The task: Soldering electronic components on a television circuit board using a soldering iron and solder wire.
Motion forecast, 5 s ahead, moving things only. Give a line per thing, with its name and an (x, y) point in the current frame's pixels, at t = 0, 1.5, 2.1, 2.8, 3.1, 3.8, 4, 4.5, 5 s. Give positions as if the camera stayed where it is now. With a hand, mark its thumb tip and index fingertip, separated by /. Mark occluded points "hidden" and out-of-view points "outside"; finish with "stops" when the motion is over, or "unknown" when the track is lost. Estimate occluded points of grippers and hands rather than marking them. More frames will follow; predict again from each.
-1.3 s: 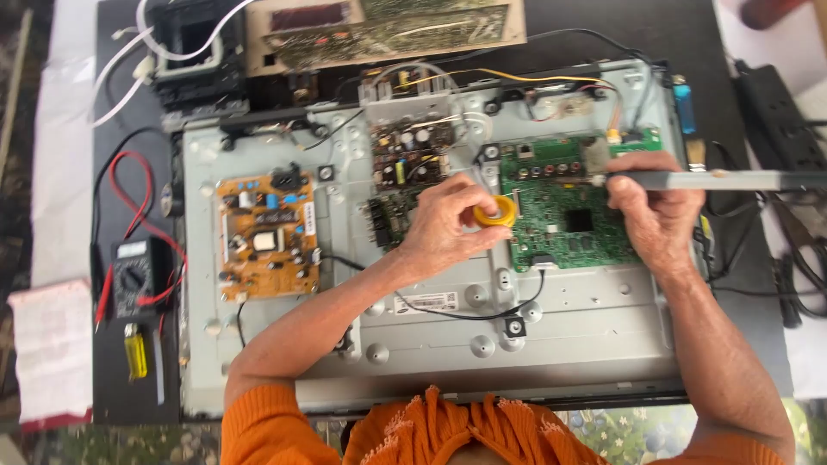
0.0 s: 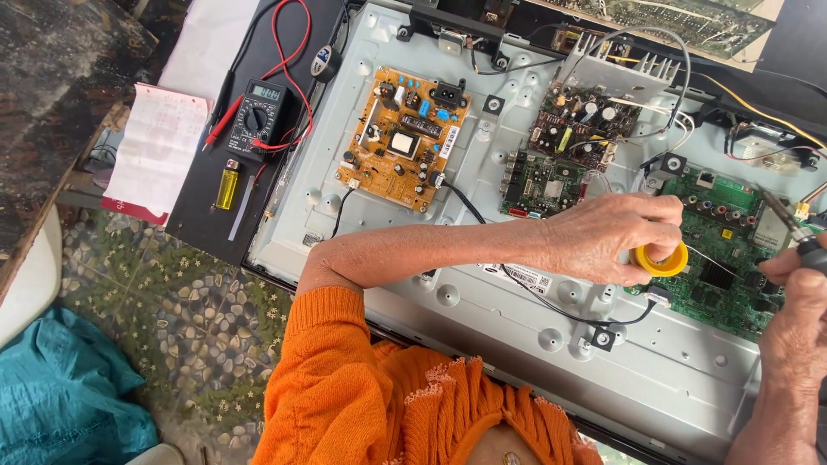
yellow solder wire spool: (662, 257) (688, 257) (695, 254) (704, 250) (708, 248) stops
grey soldering iron: (808, 248) (720, 318) (727, 323) (729, 321) (732, 318) (738, 316) stops
left hand: (649, 271)/(641, 254) (688, 294)/(706, 215) (701, 288)/(708, 225) (697, 278)/(715, 242) (699, 273)/(721, 237) (701, 270)/(726, 229) (699, 271)/(723, 233) (712, 271)/(727, 238) (719, 277)/(731, 249)
right hand: (813, 276)/(807, 239) (677, 283)/(696, 281) (685, 272)/(713, 278) (684, 268)/(718, 273) (690, 264)/(721, 273) (696, 264)/(730, 272) (695, 264)/(733, 271) (698, 262)/(732, 271) (709, 262)/(734, 272)

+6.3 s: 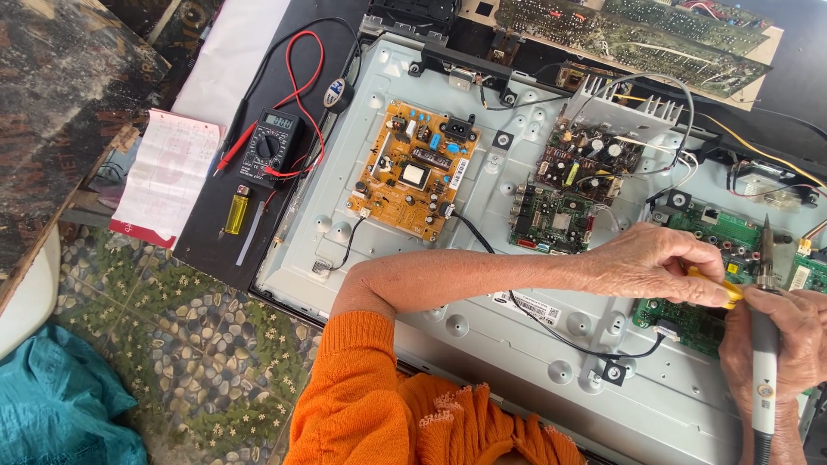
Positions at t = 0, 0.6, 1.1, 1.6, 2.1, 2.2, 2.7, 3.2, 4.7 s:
yellow solder wire spool: (720, 287) (718, 285) (716, 284) (715, 284) (714, 278) (713, 277) (715, 277) (718, 276) (679, 252)
grey soldering iron: (765, 342) (765, 344) (773, 346) (774, 345) (759, 342) (757, 340) (774, 341) (773, 363) outside
left hand: (723, 305)/(707, 305) (722, 304)/(703, 302) (720, 301)/(701, 300) (720, 303)/(697, 301) (718, 294)/(690, 292) (719, 293)/(691, 291) (720, 292)/(696, 292) (719, 282)/(698, 285) (691, 267)/(677, 253)
right hand: (735, 293)/(755, 298) (741, 289)/(755, 296) (745, 290)/(765, 296) (746, 290)/(764, 297) (732, 288)/(748, 291) (732, 288)/(747, 290) (744, 287)/(762, 289) (758, 292)/(747, 298) (809, 317)/outside

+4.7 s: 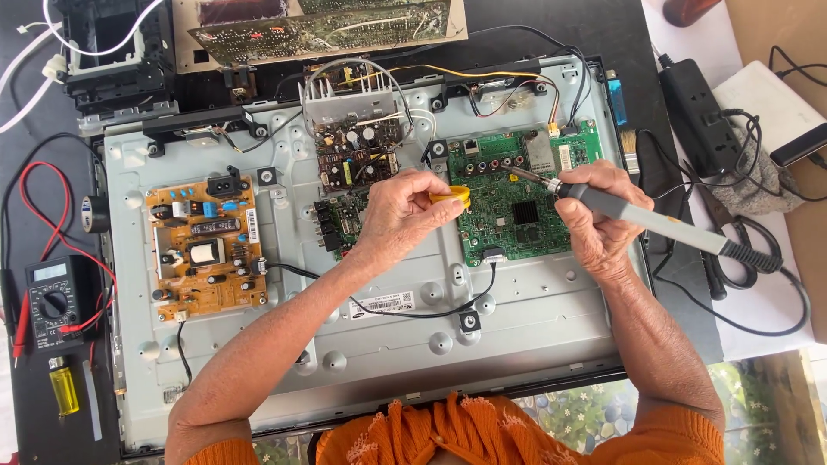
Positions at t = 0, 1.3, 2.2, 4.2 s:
yellow solder wire spool: (451, 198) outside (315, 382) (335, 457)
grey soldering iron: (640, 217) (594, 202) (582, 180) (589, 172)
left hand: (463, 206)/(452, 198) outside (339, 401)/(284, 329) outside/(351, 411)
right hand: (561, 197)/(574, 182) (569, 201)/(571, 184) (590, 200)/(590, 173) (593, 194)/(598, 173)

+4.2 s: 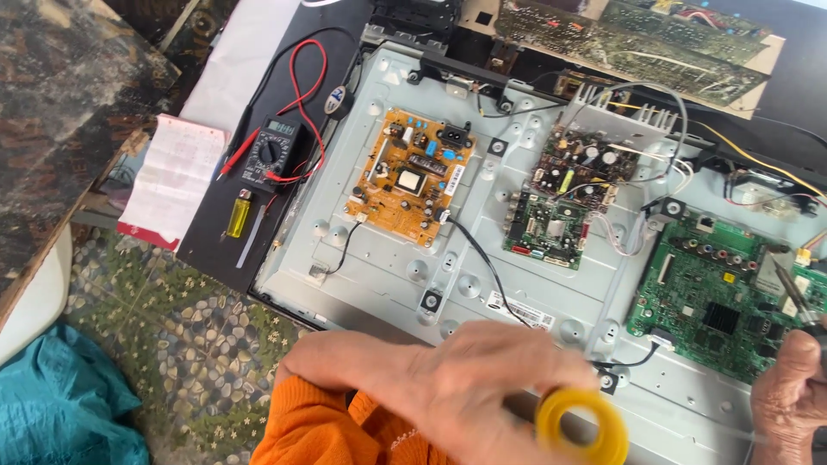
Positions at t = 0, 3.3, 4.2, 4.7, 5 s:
yellow solder wire spool: (581, 428) (675, 276) (667, 304) (639, 280) (642, 276)
grey soldering iron: (806, 314) hidden hidden outside outside
left hand: (590, 433)/(593, 397) (689, 295)/(687, 287) (676, 317)/(685, 303) (649, 295)/(650, 279) (656, 294)/(654, 273)

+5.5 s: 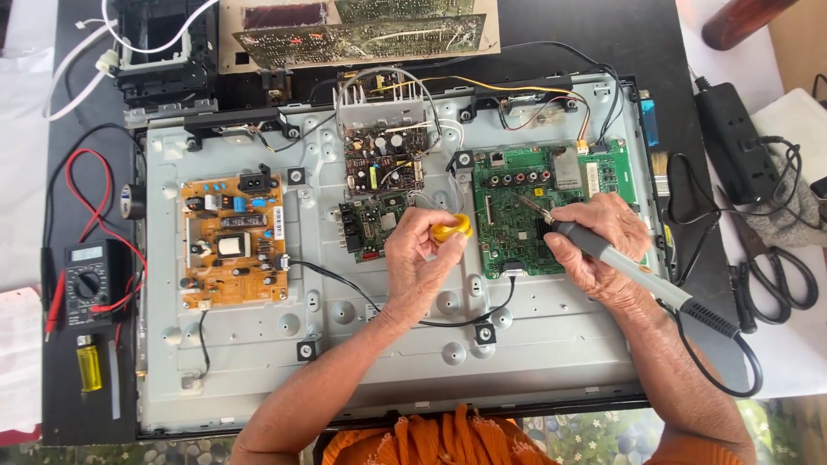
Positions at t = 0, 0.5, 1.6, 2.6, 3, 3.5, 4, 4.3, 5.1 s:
grey soldering iron: (620, 264) (627, 247) (630, 245) (637, 227) (640, 231) (627, 248) (641, 232) (664, 226) (637, 245)
right hand: (549, 230)/(555, 213) (564, 229)/(578, 207) (545, 215)/(551, 203) (560, 198)/(567, 195) (558, 197)/(567, 194) (572, 214)/(570, 198) (590, 196)/(583, 186) (645, 191)/(594, 184) (581, 201)/(595, 196)

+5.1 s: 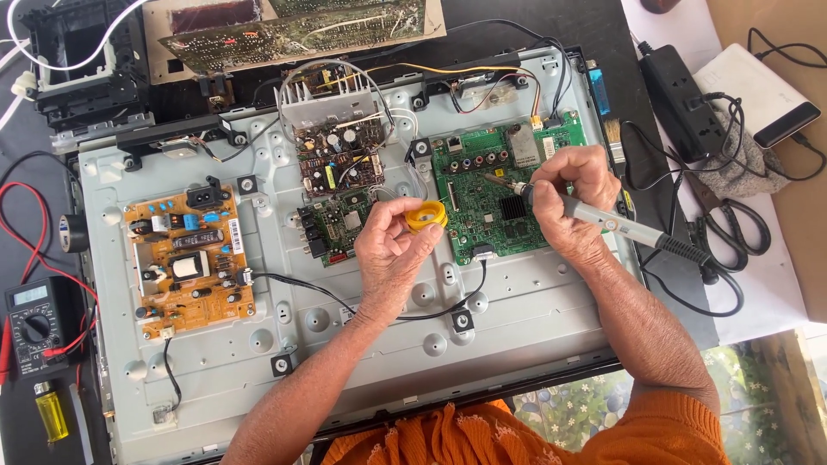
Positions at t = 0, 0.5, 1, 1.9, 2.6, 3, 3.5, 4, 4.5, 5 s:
grey soldering iron: (597, 217) (583, 223) (577, 226) (570, 223) (578, 228) (573, 227) (564, 227) (547, 253) (534, 261) (534, 262)
left hand: (442, 224)/(423, 201) (450, 226)/(428, 202) (452, 227)/(428, 202) (459, 230)/(435, 206) (450, 227)/(436, 213) (452, 227)/(436, 213) (457, 227)/(438, 214) (459, 230)/(441, 217) (457, 228)/(440, 216) (448, 223)/(433, 212)
right hand: (540, 179)/(553, 172) (528, 184)/(540, 176) (523, 187)/(532, 182) (516, 184)/(522, 181) (520, 182)/(521, 192) (516, 182)/(521, 194) (510, 183)/(514, 195) (496, 214)/(500, 204) (493, 222)/(495, 217) (493, 222)/(494, 218)

